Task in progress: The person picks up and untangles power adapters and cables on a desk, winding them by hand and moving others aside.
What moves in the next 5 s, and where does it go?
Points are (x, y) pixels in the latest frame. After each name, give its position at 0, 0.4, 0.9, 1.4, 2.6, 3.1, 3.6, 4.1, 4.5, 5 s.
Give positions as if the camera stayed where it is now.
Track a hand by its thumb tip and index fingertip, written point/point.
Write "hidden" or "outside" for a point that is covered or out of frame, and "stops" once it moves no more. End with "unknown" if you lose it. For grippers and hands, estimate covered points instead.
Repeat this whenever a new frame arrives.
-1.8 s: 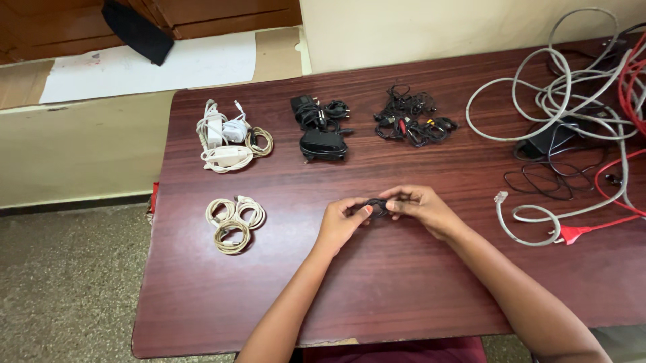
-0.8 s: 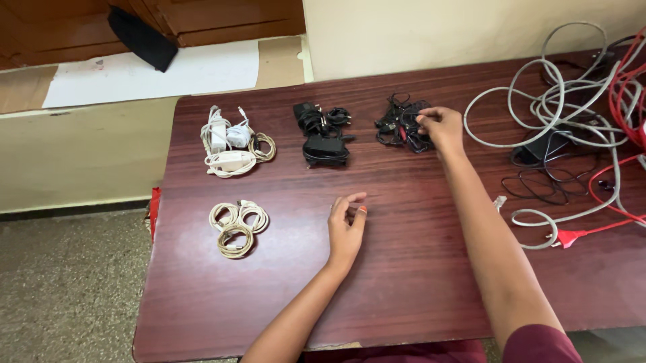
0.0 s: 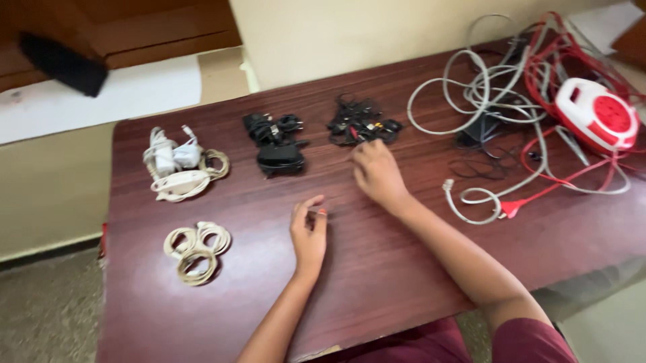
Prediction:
black laptop power adapter with cord: (479, 129) (479, 129) (479, 129) (485, 127) (477, 129) (485, 125) (485, 115) (487, 119) (487, 119) (483, 116)
long grey network cable: (482, 95) (482, 95) (482, 95) (482, 95) (481, 102) (484, 101) (498, 85) (492, 90) stops
left hand: (323, 212)/(322, 198) (321, 213)/(319, 201) (328, 214)/(328, 203) (331, 216)/(332, 204) (338, 218)/(341, 205) stops
right hand: (358, 167)/(353, 160) (387, 169)/(380, 160) (458, 144)/(506, 122) (493, 128)/(496, 143) (535, 116)/(538, 125) (426, 151)/(417, 128) (445, 128)/(452, 115) (400, 156)/(400, 152) (393, 132)/(386, 122) (444, 145)/(459, 123)

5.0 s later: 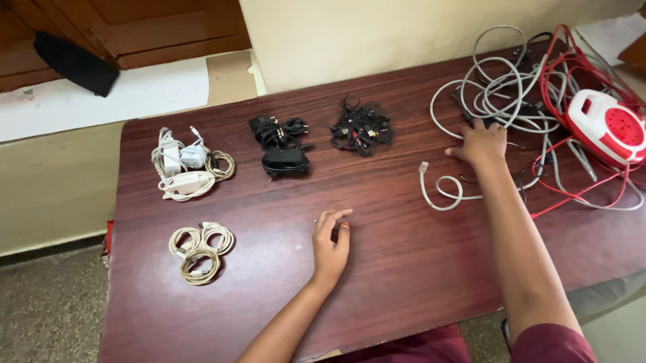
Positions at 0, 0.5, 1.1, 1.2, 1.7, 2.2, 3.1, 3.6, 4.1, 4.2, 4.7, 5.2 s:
black laptop power adapter with cord: (489, 124) (502, 140) (498, 140) (498, 140) (497, 136) (524, 137) (568, 120) (555, 115) (476, 145) (449, 160) (430, 214) (397, 230)
long grey network cable: (495, 96) (495, 96) (511, 106) (513, 104) (528, 99) stops
left hand: (345, 225)/(350, 211) (342, 223)/(345, 210) (341, 224)/(345, 210) (341, 224)/(345, 211) (340, 224)/(345, 212) (344, 223)/(349, 210) (344, 224)/(348, 212) (343, 221)/(347, 210) (345, 222)/(348, 210) (348, 222)/(350, 209) (366, 225)/(363, 205) (420, 247)/(397, 220)
right hand: (449, 152)/(465, 130) (467, 171)/(472, 164) (526, 131)/(511, 115) (546, 126)/(540, 114) (474, 139)/(522, 128) (534, 126)/(536, 129) (588, 141)/(548, 114) (585, 117)/(539, 110) (455, 176)/(458, 133) (429, 191)/(433, 149) (424, 250)/(409, 204) (399, 270)/(398, 242)

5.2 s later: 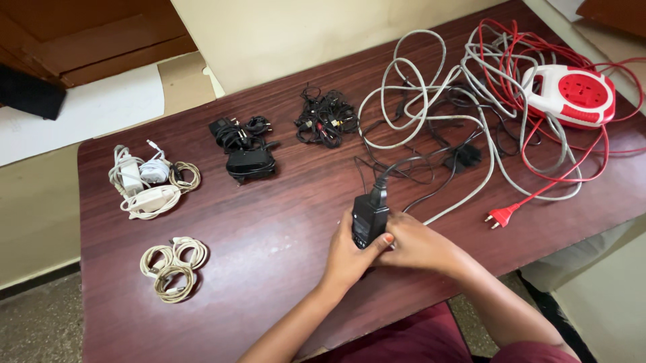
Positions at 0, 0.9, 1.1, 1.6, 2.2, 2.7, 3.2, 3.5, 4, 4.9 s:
black laptop power adapter with cord: (368, 222) (347, 265) (267, 275) (239, 258) (288, 234) (290, 233) (283, 233) (283, 233) (283, 233) (279, 239)
long grey network cable: (417, 94) (450, 78) (462, 66) (454, 68) (440, 75) stops
left hand: (392, 236)/(368, 211) (353, 298)/(358, 250) (270, 312)/(284, 251) (239, 271)/(250, 222) (304, 225)/(294, 215) (303, 228)/(277, 216) (398, 240)/(390, 188) (395, 234)/(381, 209) (392, 201)/(393, 180) (296, 189)/(304, 161)
right hand: (374, 261)/(371, 233) (436, 111)/(440, 108) (459, 102)/(460, 98) (467, 99)/(454, 94) (426, 170)/(414, 153) (425, 170)/(421, 152) (415, 170)/(419, 162) (470, 120)/(474, 116) (423, 201)/(416, 192) (424, 195)/(414, 164)

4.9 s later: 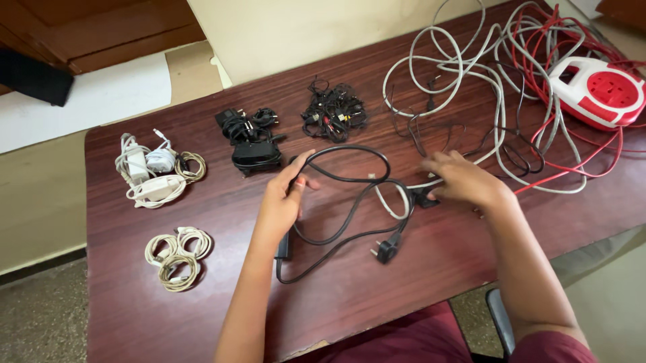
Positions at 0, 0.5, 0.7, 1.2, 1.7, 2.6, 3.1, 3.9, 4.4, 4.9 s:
black laptop power adapter with cord: (284, 232) (276, 219) (276, 215) (277, 221) stops
left hand: (302, 183)/(309, 154) (302, 195)/(324, 168) (315, 192)/(329, 162) (330, 196)/(332, 163) (379, 231)/(367, 173) (285, 190)/(322, 214) (302, 200)/(311, 245) (300, 175)/(332, 184) (329, 179)/(356, 185) (355, 209)/(355, 192)
right hand: (430, 191)/(420, 160) (485, 117)/(488, 113) (478, 126)/(480, 114) (459, 161)/(457, 157) (414, 192)/(396, 177) (491, 156)/(474, 132) (499, 134)/(483, 115) (509, 131)/(497, 121) (506, 97)/(499, 98) (350, 175)/(339, 169)

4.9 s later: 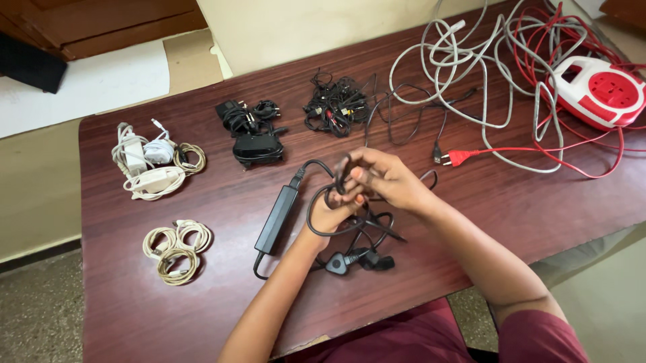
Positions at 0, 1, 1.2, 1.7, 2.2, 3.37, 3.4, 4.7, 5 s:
long grey network cable: (454, 63) (454, 63) (454, 63) (454, 63) (456, 72) (487, 71) (485, 71) (510, 64) (488, 61)
thin black USB cable: (424, 121) (424, 121) (424, 121) (424, 121) (453, 119) (456, 130) (455, 129) (514, 122) (497, 133)
left hand: (357, 204)/(358, 188) (325, 175)/(330, 194) (337, 182)/(336, 193) (334, 186)/(362, 189) (332, 218)/(338, 224) (344, 220)/(356, 223) (344, 220)/(356, 223) (346, 217)/(361, 217) (343, 203)/(356, 206)
right hand: (355, 170)/(343, 164) (400, 148)/(391, 140) (463, 123)/(464, 127) (358, 263)/(346, 258) (383, 134)/(389, 108) (488, 99)/(482, 95) (488, 95)/(483, 92) (471, 128)/(469, 118) (432, 117)/(434, 102)

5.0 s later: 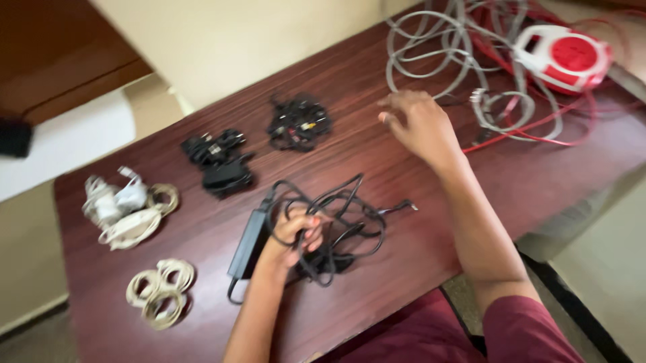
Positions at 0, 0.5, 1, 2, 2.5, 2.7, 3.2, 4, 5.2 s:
left hand: (312, 221)/(326, 220) (298, 205)/(306, 204) (309, 211)/(329, 207) (275, 227)/(245, 205) (265, 230)/(252, 229) (253, 227)/(237, 228) (244, 228)/(228, 228) (249, 229)/(234, 234) (255, 232)/(239, 235)
right hand: (381, 121)/(381, 105) (317, 271)/(280, 197) (316, 226)/(312, 198) (409, 115)/(412, 96) (323, 228)/(316, 220) (367, 195)/(350, 187) (466, 86)/(470, 86) (453, 98)/(447, 94) (503, 81)/(491, 86)

